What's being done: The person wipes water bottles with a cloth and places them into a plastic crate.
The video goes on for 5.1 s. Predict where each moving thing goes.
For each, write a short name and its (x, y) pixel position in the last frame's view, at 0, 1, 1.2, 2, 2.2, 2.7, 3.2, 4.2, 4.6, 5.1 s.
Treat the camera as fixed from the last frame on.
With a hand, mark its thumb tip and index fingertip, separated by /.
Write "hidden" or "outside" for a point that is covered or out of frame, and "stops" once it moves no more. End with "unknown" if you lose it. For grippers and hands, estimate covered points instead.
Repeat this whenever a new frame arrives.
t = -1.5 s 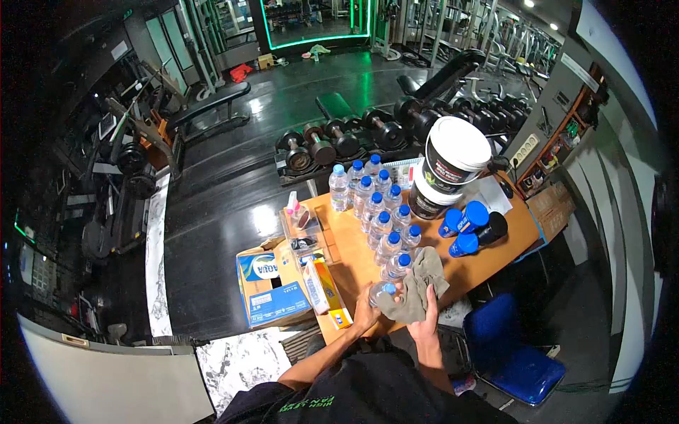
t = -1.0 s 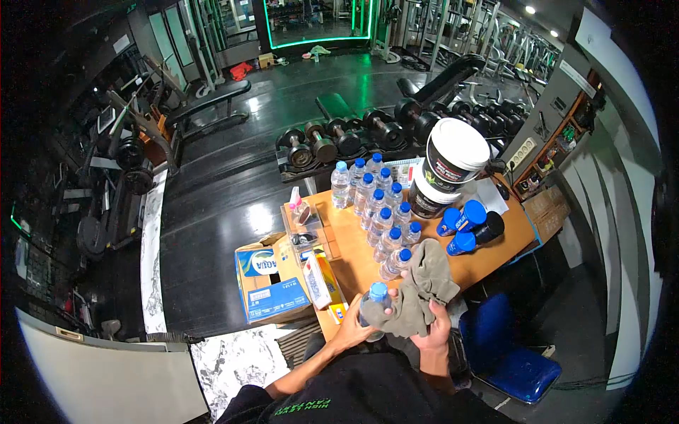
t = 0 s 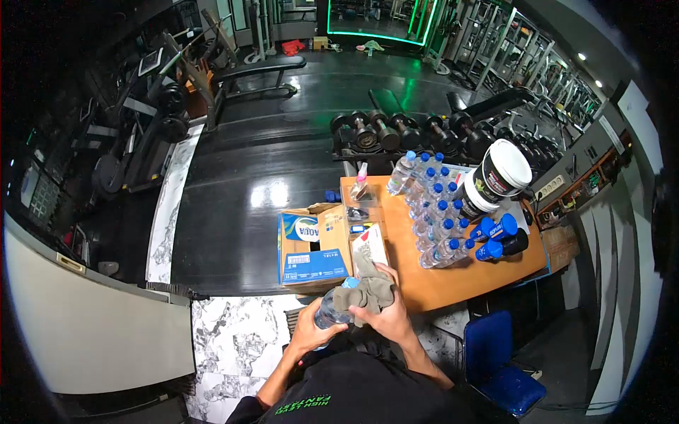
clear water bottle with light blue cap: (332, 310) (330, 316) (335, 317) (327, 304) (326, 310) (339, 315) (346, 319) (345, 334) (345, 329) (339, 326)
grey-green cloth: (368, 288) (356, 301) (384, 287) (362, 290) (358, 288) (372, 269) (349, 292) (357, 294) (355, 304) (354, 290)
left hand: (347, 323)/(336, 299) (347, 329)/(337, 297) (344, 332)/(334, 300) (341, 316)/(331, 287) (346, 321)/(336, 291) (347, 323)/(344, 304) (320, 289)/(346, 292) (331, 305)/(345, 307) (331, 304)/(341, 312) (320, 295)/(343, 295)
right hand: (356, 301)/(374, 266) (354, 307)/(356, 285) (383, 283)/(380, 278) (362, 298)/(371, 273) (359, 290)/(364, 268) (372, 267)/(370, 258) (354, 312)/(350, 284) (353, 308)/(367, 284) (358, 320)/(361, 289) (354, 303)/(354, 279)

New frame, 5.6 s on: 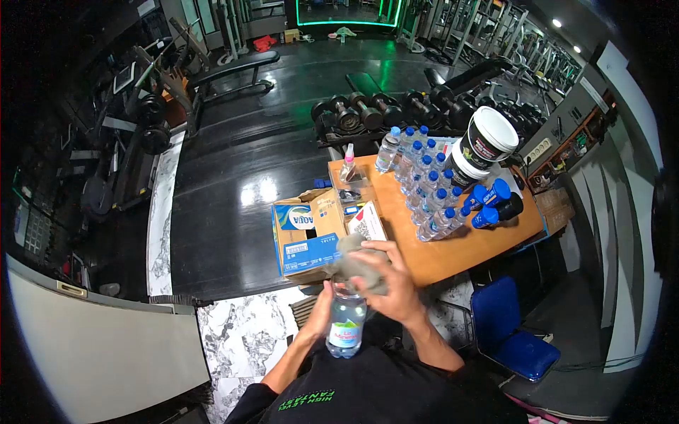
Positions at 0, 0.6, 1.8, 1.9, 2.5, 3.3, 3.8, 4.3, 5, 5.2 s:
clear water bottle with light blue cap: (348, 310) (349, 312) (337, 308) (330, 305) (332, 308) (369, 325) (379, 336) (385, 354) (365, 339) (348, 327)
grey-green cloth: (359, 266) (357, 271) (337, 296) (337, 319) (341, 322) (372, 298) (392, 305) (424, 344) (386, 323) (367, 347)
left hand: (324, 277)/(349, 279) (320, 283)/(353, 283) (311, 285)/(342, 286) (294, 283)/(336, 286) (305, 286)/(336, 286) (349, 297)/(372, 289) (355, 308)/(385, 302) (359, 328)/(392, 322) (344, 309)/(377, 311) (328, 301)/(360, 307)
right hand: (361, 278)/(356, 255) (354, 285)/(355, 258) (345, 312)/(333, 288) (342, 323)/(329, 303) (350, 331)/(339, 312) (375, 303)/(374, 280) (395, 312)/(395, 291) (421, 354)/(419, 334) (389, 325)/(393, 302) (373, 353)/(365, 337)

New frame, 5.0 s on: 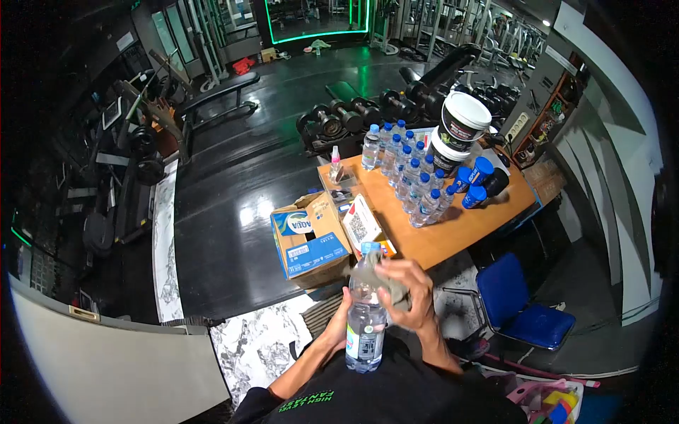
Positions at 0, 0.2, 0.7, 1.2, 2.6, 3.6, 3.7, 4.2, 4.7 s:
clear water bottle with light blue cap: (367, 311) (351, 303) (351, 277) (355, 238) (320, 232) (353, 221) (346, 225) (349, 232) (339, 233)
grey-green cloth: (380, 283) (367, 311) (353, 272) (359, 234) (360, 263) (359, 222) (359, 236) (357, 227) (365, 253)
left hand: (343, 283)/(375, 284) (328, 280)/(360, 285) (325, 267)/(361, 278) (331, 237)/(352, 232) (299, 234)/(320, 222) (338, 228)/(355, 222) (330, 227)/(355, 222) (333, 234)/(352, 228) (318, 237)/(350, 229)
right hand: (383, 286)/(383, 262) (374, 318)/(363, 302) (361, 277)/(355, 250) (360, 244)/(359, 216) (367, 264)/(351, 250) (359, 237)/(360, 211) (362, 254)/(359, 230) (363, 244)/(365, 205) (364, 260)/(361, 239)

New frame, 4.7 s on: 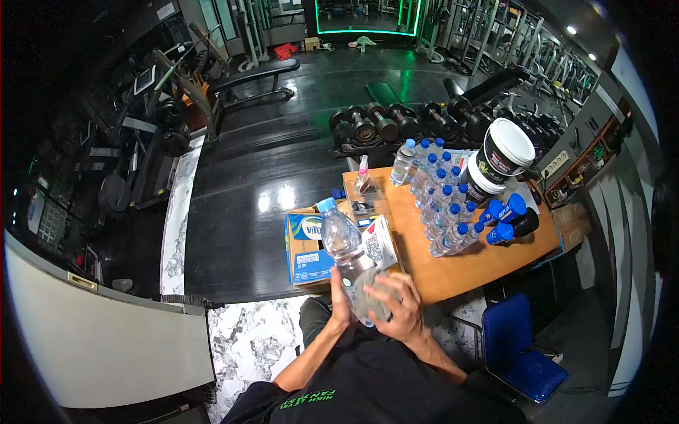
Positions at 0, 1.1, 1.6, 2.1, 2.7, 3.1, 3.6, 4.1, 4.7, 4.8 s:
clear water bottle with light blue cap: (351, 263) (369, 255) (367, 258) (356, 262) (360, 266) (347, 266) (354, 266) (358, 265) (346, 263) (341, 262)
grey-green cloth: (373, 297) (383, 275) (385, 258) (399, 274) (401, 273) (383, 317) (372, 315) (369, 301) (364, 293) (370, 314)
left hand: (326, 265)/(364, 259) (349, 254)/(377, 252) (347, 251)/(374, 248) (334, 251)/(368, 252) (342, 262)/(364, 256) (331, 262)/(358, 261) (332, 260)/(366, 262) (335, 261)/(369, 262) (331, 260)/(365, 261) (322, 258)/(356, 258)
right hand: (371, 303)/(373, 282) (380, 287)/(378, 260) (377, 268)/(380, 239) (385, 285)/(389, 261) (388, 277)/(394, 248) (382, 327)/(373, 309) (374, 321)/(365, 299) (367, 319)/(357, 300) (363, 312)/(352, 292) (370, 324)/(359, 311)

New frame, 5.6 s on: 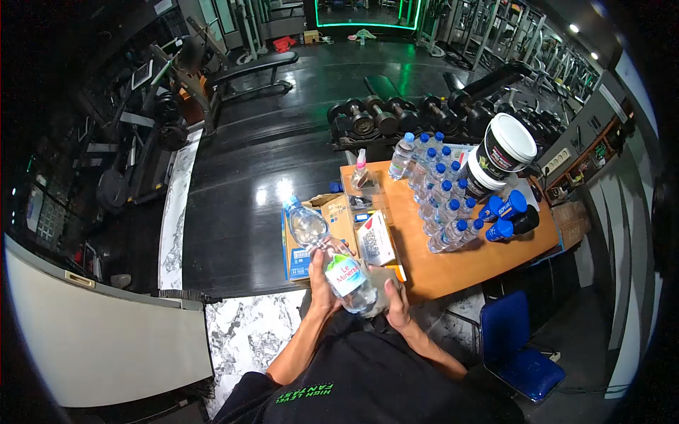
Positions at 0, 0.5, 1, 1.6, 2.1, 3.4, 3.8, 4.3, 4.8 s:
clear water bottle with light blue cap: (332, 258) (332, 253) (339, 261) (349, 258) (353, 264) (351, 277) (350, 277) (351, 285) (352, 284)
grey-green cloth: (380, 294) (378, 298) (378, 288) (412, 274) (396, 274) (409, 273) (379, 301) (393, 291) (383, 305)
left hand: (313, 248)/(339, 243) (341, 250)/(331, 236) (350, 252)/(333, 242) (330, 236)/(357, 237) (332, 236)/(357, 240) (329, 250)/(358, 255) (333, 253)/(359, 255) (326, 259)/(352, 260) (334, 261)/(360, 265)
right hand: (387, 278)/(371, 267) (383, 276)/(364, 271) (373, 295)/(376, 274) (429, 266)/(415, 255) (387, 283)/(394, 261) (401, 284)/(405, 260) (379, 312)/(367, 294) (391, 299)/(391, 274) (382, 317)/(375, 304)

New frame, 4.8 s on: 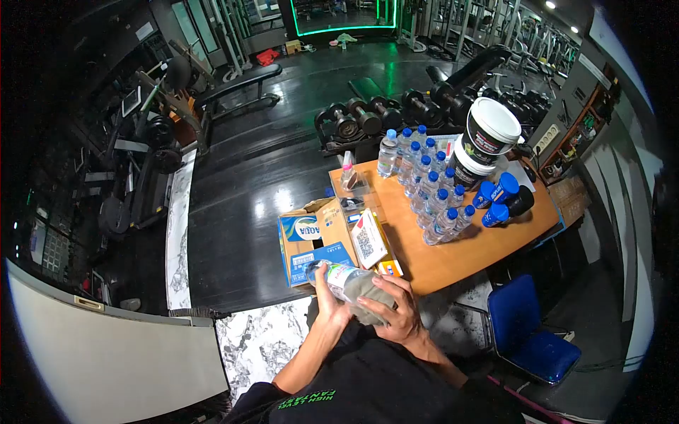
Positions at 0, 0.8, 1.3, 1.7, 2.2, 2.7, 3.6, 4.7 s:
clear water bottle with light blue cap: (343, 281) (345, 280) (347, 275) (353, 274) (356, 273) (346, 272) (345, 267) (341, 268)
grey-green cloth: (371, 298) (384, 281) (370, 303) (384, 286) (400, 279) (402, 264) (369, 295) (379, 285)
left hand: (323, 260)/(349, 262) (321, 257)/(350, 259) (326, 254)/(353, 257) (332, 250)/(358, 254) (334, 247)/(361, 251) (326, 247)/(353, 253) (328, 248)/(351, 250) (306, 245)/(359, 250)
right hand: (373, 311)/(362, 296) (382, 285)/(379, 271) (366, 309)/(358, 302) (374, 300)/(379, 281) (396, 288)/(403, 271) (400, 266)/(403, 254) (360, 315)/(359, 294) (380, 285)/(382, 269)

